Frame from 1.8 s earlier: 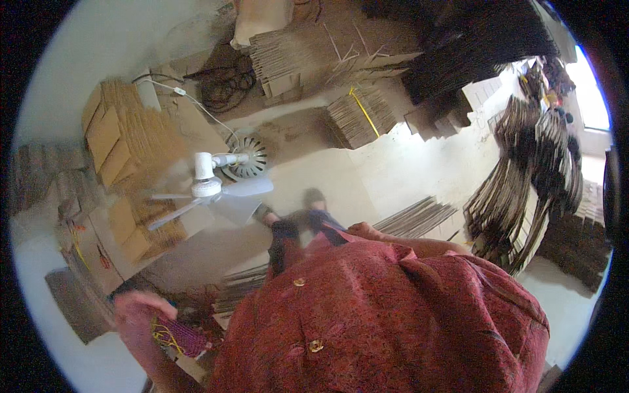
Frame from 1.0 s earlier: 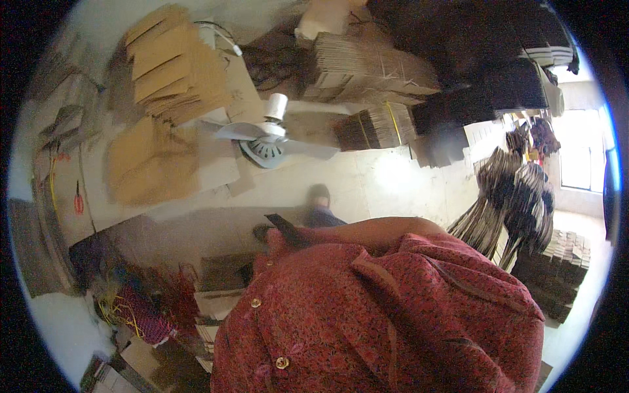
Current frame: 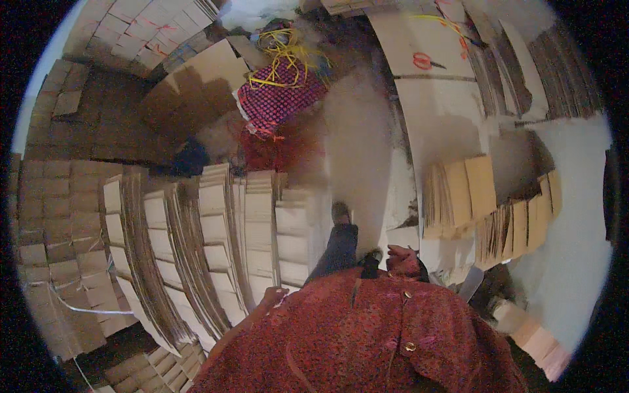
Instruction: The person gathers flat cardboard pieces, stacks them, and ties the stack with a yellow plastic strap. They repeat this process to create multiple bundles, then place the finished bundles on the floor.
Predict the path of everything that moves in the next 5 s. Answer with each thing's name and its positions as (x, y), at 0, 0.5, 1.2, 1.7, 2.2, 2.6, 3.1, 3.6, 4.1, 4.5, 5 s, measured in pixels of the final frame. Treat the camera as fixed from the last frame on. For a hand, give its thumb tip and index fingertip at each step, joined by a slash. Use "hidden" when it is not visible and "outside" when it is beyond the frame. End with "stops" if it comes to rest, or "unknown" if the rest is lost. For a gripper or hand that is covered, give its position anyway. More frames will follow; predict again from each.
yellow plastic strap: hidden (275, 84) (275, 84) (291, 66) (367, 73) (400, 66) (439, 56) (447, 68) (444, 82) (444, 90) (444, 90)
left hand: (289, 289)/(288, 294) (296, 175)/(296, 176) (318, 98)/(306, 91) (323, 88)/(323, 91) (305, 88)/(308, 88) (319, 19)/(318, 18) outside outside (423, 20)/(430, 19) (418, 104)/(418, 107) (439, 167)/(432, 178)
right hand: (394, 256)/(390, 247) (414, 207)/(414, 203) (410, 155)/(409, 157) (371, 120)/(369, 125) (426, 71)/(420, 74) (469, 123)/(464, 120) (467, 144)/(464, 142) (449, 147)/(447, 148) (457, 148)/(456, 145) (467, 179)/(477, 192) (459, 202)/(471, 229)

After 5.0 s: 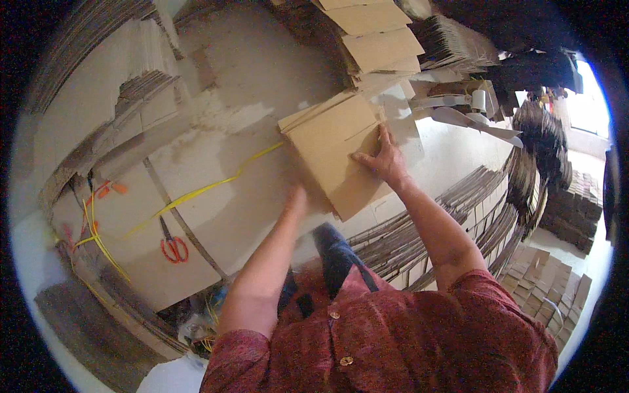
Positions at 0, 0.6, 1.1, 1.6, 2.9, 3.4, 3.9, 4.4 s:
stack of flat brown cardboard pieces: (339, 152) (337, 161) (334, 171) (335, 169) (332, 192) (322, 201) (330, 193) (307, 195)
right hand: (359, 158)/(386, 126) (361, 171)/(386, 135) (394, 132)/(391, 137) (387, 136)/(379, 143) (353, 183)/(347, 163) (346, 205)/(345, 175) (361, 181)/(347, 170) (342, 200)/(346, 168)

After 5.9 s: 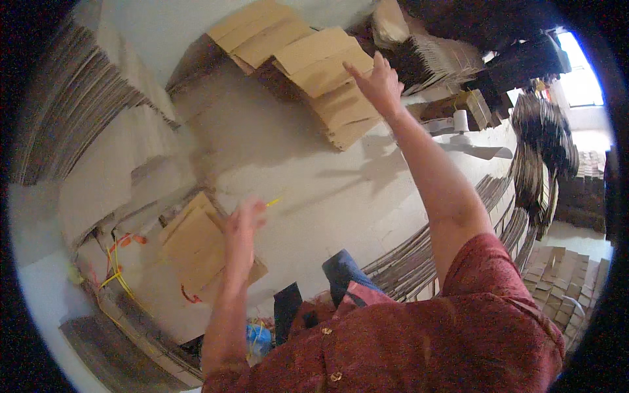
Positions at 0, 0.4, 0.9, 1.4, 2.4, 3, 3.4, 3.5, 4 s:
stack of flat brown cardboard pieces: (201, 248) (201, 248) (201, 248) (201, 248) (201, 248) (214, 253) (217, 256) stops
stack of flat brown cardboard pieces: (322, 64) (324, 82) (330, 87) (349, 89) (209, 264) (206, 263) (219, 259) (224, 259) (235, 257)
left hand: (241, 205)/(256, 203) (297, 117)/(315, 116) (308, 117)/(313, 115) (328, 110)/(325, 110) (219, 285)/(226, 272) (213, 263)/(204, 257) (199, 258)/(206, 254) (194, 257)/(204, 256) (196, 268)/(192, 259)
right hand: (342, 69)/(375, 53) (338, 82)/(365, 59) (343, 85)/(368, 63) (369, 86)/(376, 71) (235, 267)/(254, 219) (228, 266)/(245, 226) (239, 263)/(254, 223) (243, 262)/(257, 222) (278, 242)/(280, 219)

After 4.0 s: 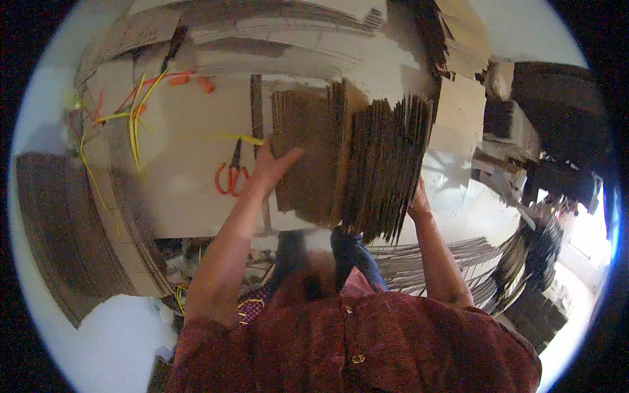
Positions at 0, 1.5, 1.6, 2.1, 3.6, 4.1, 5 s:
stack of flat brown cardboard pieces: (310, 155) (348, 160) (342, 164) (334, 158) (338, 174) (332, 171) (334, 186)
stack of flat brown cardboard pieces: (385, 165) (414, 174) (412, 175) (410, 170) (412, 184) (412, 180) (407, 191)
left hand: (300, 151)/(284, 140) (364, 182)/(314, 138) (337, 173)/(285, 140) (325, 168)/(305, 153) (311, 173)/(327, 173) (313, 166)/(323, 165) (314, 179)/(322, 177)
right hand: (404, 177)/(402, 158) (403, 185)/(413, 158) (408, 185)/(410, 161) (409, 176)/(406, 162) (428, 181)/(407, 172) (431, 163)/(409, 160) (423, 177)/(401, 172)

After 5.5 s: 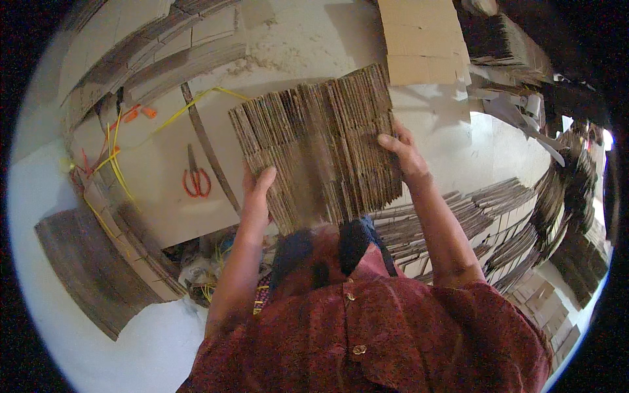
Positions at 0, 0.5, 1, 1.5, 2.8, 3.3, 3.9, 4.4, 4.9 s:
stack of flat brown cardboard pieces: (280, 160) (268, 164) (260, 187) (243, 192) (289, 176) (302, 160) (245, 141) (266, 118) (272, 159)
stack of flat brown cardboard pieces: (362, 145) (340, 144) (331, 167) (323, 168) (368, 156) (376, 146) (315, 141) (354, 114) (339, 145)
left hand: (269, 167)/(262, 154) (253, 169)/(255, 159) (261, 207)/(258, 198) (311, 216)/(299, 172) (288, 187)/(280, 171) (284, 157)/(277, 148) (227, 129)/(228, 130) (250, 96)/(262, 101) (256, 150)/(263, 148)
right hand: (380, 137)/(373, 115) (356, 137)/(349, 119) (342, 156)/(336, 137) (335, 158)/(331, 131) (395, 155)/(387, 134) (395, 139)/(388, 129) (323, 136)/(324, 127) (367, 103)/(366, 95) (344, 131)/(345, 120)

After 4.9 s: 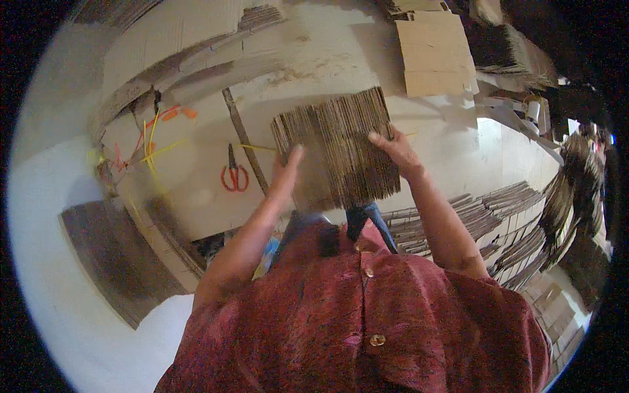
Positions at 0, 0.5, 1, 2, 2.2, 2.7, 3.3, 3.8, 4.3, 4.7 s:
stack of flat brown cardboard pieces: (310, 157) (298, 178) (287, 185) (286, 190) stops
stack of flat brown cardboard pieces: (366, 147) (354, 164) (352, 168) stops
left hand: (296, 149)/(299, 148) (294, 180)/(296, 182) (333, 178)/(318, 144) (252, 191)/(225, 171) (251, 191)/(224, 171) (255, 191)/(224, 170) (250, 195)/(240, 178) (251, 197)/(243, 186) (257, 193)/(242, 184) (255, 194)/(247, 182)
right hand: (371, 136)/(370, 127) (359, 162)/(361, 145) (360, 160)/(363, 147) (366, 155)/(368, 143) stops

